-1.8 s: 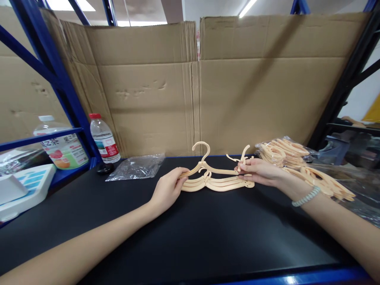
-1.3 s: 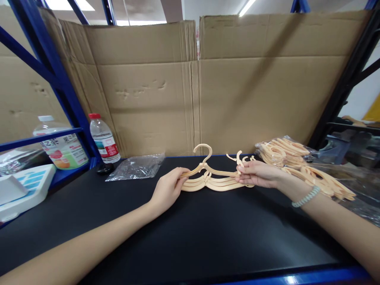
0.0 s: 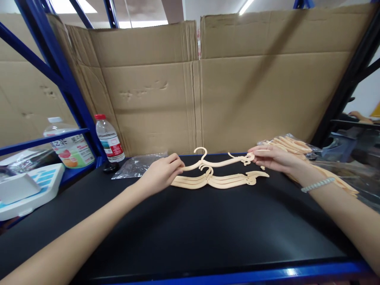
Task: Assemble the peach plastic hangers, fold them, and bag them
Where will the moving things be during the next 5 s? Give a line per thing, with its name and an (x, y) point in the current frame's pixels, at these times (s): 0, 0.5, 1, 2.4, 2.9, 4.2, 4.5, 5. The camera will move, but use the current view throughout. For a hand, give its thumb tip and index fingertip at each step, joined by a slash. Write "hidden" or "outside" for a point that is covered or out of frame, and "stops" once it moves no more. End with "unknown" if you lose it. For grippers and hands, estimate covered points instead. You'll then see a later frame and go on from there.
peach plastic hanger: (203, 162) (209, 182) (209, 184) (211, 174) stops
peach plastic hanger: (208, 181) (208, 181) (210, 181) (211, 171) stops
peach plastic hanger: (208, 178) (208, 178) (211, 177) (211, 168) stops
peach plastic hanger: (210, 175) (210, 175) (212, 175) (212, 167) stops
small peach hanger end piece: (252, 156) (257, 183) hidden hidden hidden hidden hidden hidden
left hand: (182, 170)/(184, 172) (186, 187)/(186, 193) (207, 206)/(206, 187) (213, 196)/(208, 175) (213, 196)/(207, 174) (209, 197)/(214, 183) (209, 195)/(210, 175) (210, 194)/(204, 175)
right hand: (252, 154)/(249, 153) (260, 182)/(260, 181) (236, 179)/(230, 171) (223, 180)/(220, 166) (223, 179)/(221, 166) (230, 167)/(228, 158) (241, 154)/(251, 157) (235, 157)/(235, 155)

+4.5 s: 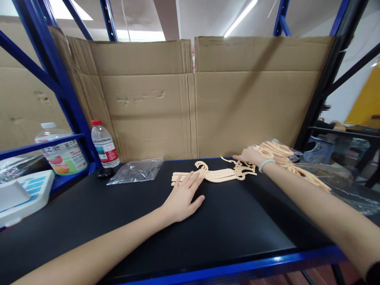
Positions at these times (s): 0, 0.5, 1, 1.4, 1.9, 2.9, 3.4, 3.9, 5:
peach plastic hanger: (205, 177) (205, 177) (205, 177) (205, 177) (205, 177) (205, 177) (206, 175) (215, 171) (217, 169)
small peach hanger end piece: hidden hidden hidden hidden (226, 160) (197, 172) (166, 166) (163, 172) (168, 173)
left hand: (204, 197)/(205, 178) (206, 196)/(199, 178) (202, 194)/(199, 177) (201, 196)/(202, 184) (205, 202)/(211, 198) (202, 188)/(201, 187) (177, 170)/(177, 172) (178, 175)/(174, 176) (179, 176)/(177, 179)
right hand: (234, 158)/(243, 160) (229, 161)/(228, 159) (222, 170)/(218, 161) (221, 179)/(216, 168) (224, 157)/(224, 157) (196, 168)/(198, 171) (216, 178)/(216, 180) (221, 174)/(222, 174) (222, 172)/(218, 176)

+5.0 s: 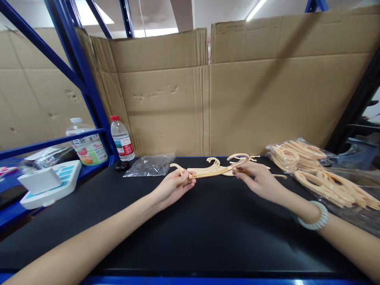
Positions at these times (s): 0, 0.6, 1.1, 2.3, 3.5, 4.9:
peach plastic hanger: (232, 168) (231, 170) (230, 175) (232, 163) (221, 180) (221, 180)
small peach hanger end piece: hidden hidden hidden (287, 186) (269, 180) (269, 180)
small peach hanger end piece: (179, 169) (178, 168) (175, 170) (178, 176) (174, 185) (174, 185)
left hand: (190, 173)/(189, 176) (188, 174)/(186, 176) (187, 178)/(183, 178) (198, 180)/(199, 183) (214, 219)/(216, 189) (210, 212)/(215, 194)
right hand: (237, 171)/(233, 175) (238, 173)/(234, 178) (235, 178)/(229, 180) (237, 167)/(233, 162) (223, 185)/(220, 172) (259, 183)/(251, 178)

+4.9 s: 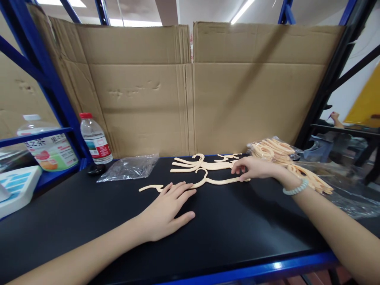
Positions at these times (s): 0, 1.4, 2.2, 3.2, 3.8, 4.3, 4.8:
peach plastic hanger: (200, 166) (200, 166) (200, 166) (203, 162) (212, 159) (212, 164) (209, 167)
small peach hanger end piece: hidden (222, 156) (186, 182) (151, 162) (159, 162) (164, 165) (158, 167)
left hand: (193, 213)/(199, 194) (194, 221)/(207, 208) (192, 191)/(189, 195) (169, 170)/(165, 171) (170, 172)/(168, 173) (171, 176)/(168, 178) (169, 183)/(164, 181)
right hand: (241, 180)/(233, 176) (226, 157)/(223, 159) (188, 175)/(191, 179) (223, 166)/(219, 167) (228, 165)/(226, 165) (230, 166)/(225, 165) (228, 170)/(223, 170)

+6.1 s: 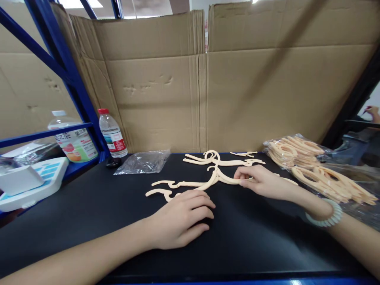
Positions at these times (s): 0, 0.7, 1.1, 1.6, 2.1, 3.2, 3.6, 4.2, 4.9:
small peach hanger end piece: (163, 192) (167, 185) stops
left hand: (208, 227)/(222, 225) (207, 220)/(215, 212) (205, 218)/(213, 209) (205, 216)/(212, 206) (207, 224)/(218, 213) (208, 226)/(223, 213) (209, 225)/(223, 214) (209, 225)/(226, 210) (206, 228)/(221, 214)
right hand: (240, 180)/(238, 185) (243, 186)/(243, 189) (245, 183)/(242, 181) (245, 182)/(239, 180) (236, 199)/(230, 195) (225, 209)/(217, 211) (223, 208)/(216, 210) (227, 210)/(221, 212) (253, 149)/(247, 152)

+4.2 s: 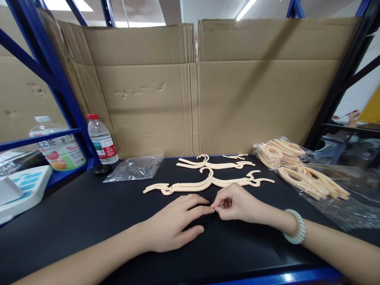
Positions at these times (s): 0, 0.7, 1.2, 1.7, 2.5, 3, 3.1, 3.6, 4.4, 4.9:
peach plastic hanger: (205, 165) (205, 165) (205, 165) (205, 165) (206, 165) (212, 157) (214, 158) (217, 162) (217, 167) (212, 168)
small peach hanger end piece: (241, 156) (241, 155) (236, 153) (200, 165) (164, 168) (150, 168) (150, 167) (157, 168) (160, 172) (158, 171)
left hand: (201, 229)/(218, 213) (199, 232)/(213, 217) (199, 232)/(213, 218) (197, 196)/(197, 183) (180, 175)/(178, 173) (171, 169)/(168, 171) (170, 170)/(165, 173) (174, 176)/(167, 177) (177, 186)/(167, 180) (175, 187)/(166, 180)
right hand: (219, 213)/(214, 216) (243, 152)/(238, 155) (233, 153)/(233, 154) (199, 161)/(200, 164) (218, 169)/(218, 169) (223, 161)/(220, 158) (225, 164)/(220, 162) (228, 168)/(222, 168) (229, 169)/(222, 170) (228, 172)/(220, 170)

